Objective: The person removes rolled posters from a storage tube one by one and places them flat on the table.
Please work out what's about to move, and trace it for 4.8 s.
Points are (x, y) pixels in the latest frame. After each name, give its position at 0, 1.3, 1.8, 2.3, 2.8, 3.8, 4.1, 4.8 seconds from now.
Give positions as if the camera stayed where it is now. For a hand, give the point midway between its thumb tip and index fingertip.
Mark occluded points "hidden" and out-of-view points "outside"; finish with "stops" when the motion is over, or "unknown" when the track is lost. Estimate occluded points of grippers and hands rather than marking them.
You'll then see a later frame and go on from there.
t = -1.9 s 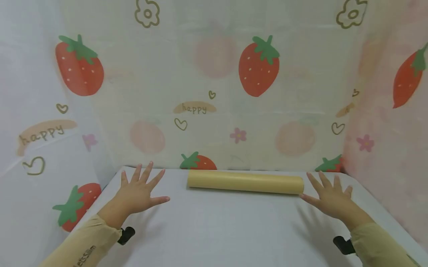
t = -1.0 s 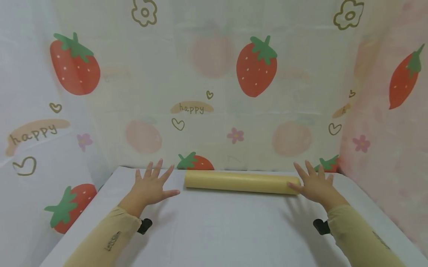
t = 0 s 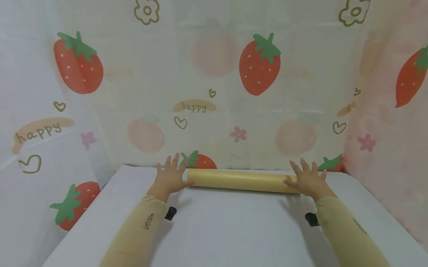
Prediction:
tan cardboard storage tube: (245, 180) (245, 180) (245, 180) (245, 181) (247, 184) (256, 189) (260, 191) (279, 204)
left hand: (191, 167) (204, 176) (201, 171) (202, 171) (204, 174) (209, 185) (212, 188) (226, 199)
right hand: (279, 168) (271, 178) (275, 179) (276, 180) (276, 180) (288, 185) (295, 187) (316, 201)

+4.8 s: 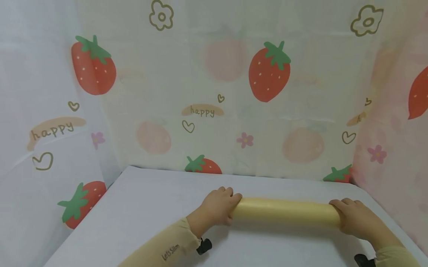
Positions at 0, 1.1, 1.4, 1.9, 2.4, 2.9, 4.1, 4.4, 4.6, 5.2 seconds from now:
tan cardboard storage tube: (286, 212) (301, 231) (303, 230) stops
left hand: (231, 204) (242, 220) stops
right hand: (324, 211) (337, 228) (339, 227) (340, 227) (337, 227) (321, 217) (277, 204) (269, 207) (264, 211) (256, 216)

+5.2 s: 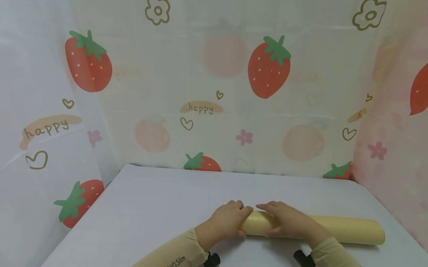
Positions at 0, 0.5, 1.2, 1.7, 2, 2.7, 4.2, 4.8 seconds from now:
left hand: (244, 217) (244, 217) (241, 216) (234, 211) (228, 210) (225, 210) (229, 215) (228, 216)

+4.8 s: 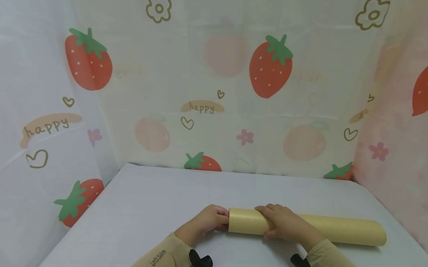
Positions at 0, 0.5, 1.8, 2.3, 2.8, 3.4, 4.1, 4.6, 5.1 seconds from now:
white rolled poster: hidden hidden hidden (227, 220) (221, 218) (221, 218) (222, 219) (221, 218) (218, 218)
left hand: (229, 215) (227, 214) (225, 213) (223, 212) (212, 207) (216, 209) (217, 212) (215, 211) (210, 211)

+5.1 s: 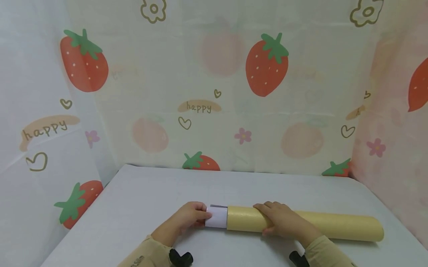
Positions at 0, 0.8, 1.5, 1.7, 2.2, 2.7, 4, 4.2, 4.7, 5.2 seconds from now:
white rolled poster: (217, 217) (214, 217) (215, 217) (215, 218) (210, 216) (203, 215) (207, 216) (205, 216) (200, 216) (191, 218)
left hand: (208, 209) (201, 208) (206, 204) (205, 203) (198, 201) (187, 200) (171, 201) (169, 201) (162, 202) (151, 202)

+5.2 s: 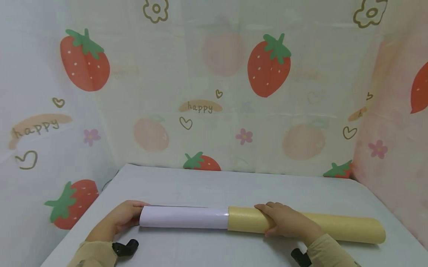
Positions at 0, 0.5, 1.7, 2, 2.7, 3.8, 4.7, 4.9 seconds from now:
tan cardboard storage tube: (304, 225) (304, 225) (304, 225) (304, 225) (304, 225) (309, 208) (309, 182) (304, 179)
white rolled poster: (191, 218) (183, 219) (173, 220) (173, 220) (173, 221) (178, 222) (196, 220) (201, 219)
left hand: (152, 203) (144, 206) (132, 208) (132, 208) (132, 208) (137, 210) (154, 205) (159, 204)
right hand: (254, 214) (254, 214) (262, 214) (269, 214) (279, 217) (283, 203) (281, 179) (277, 176)

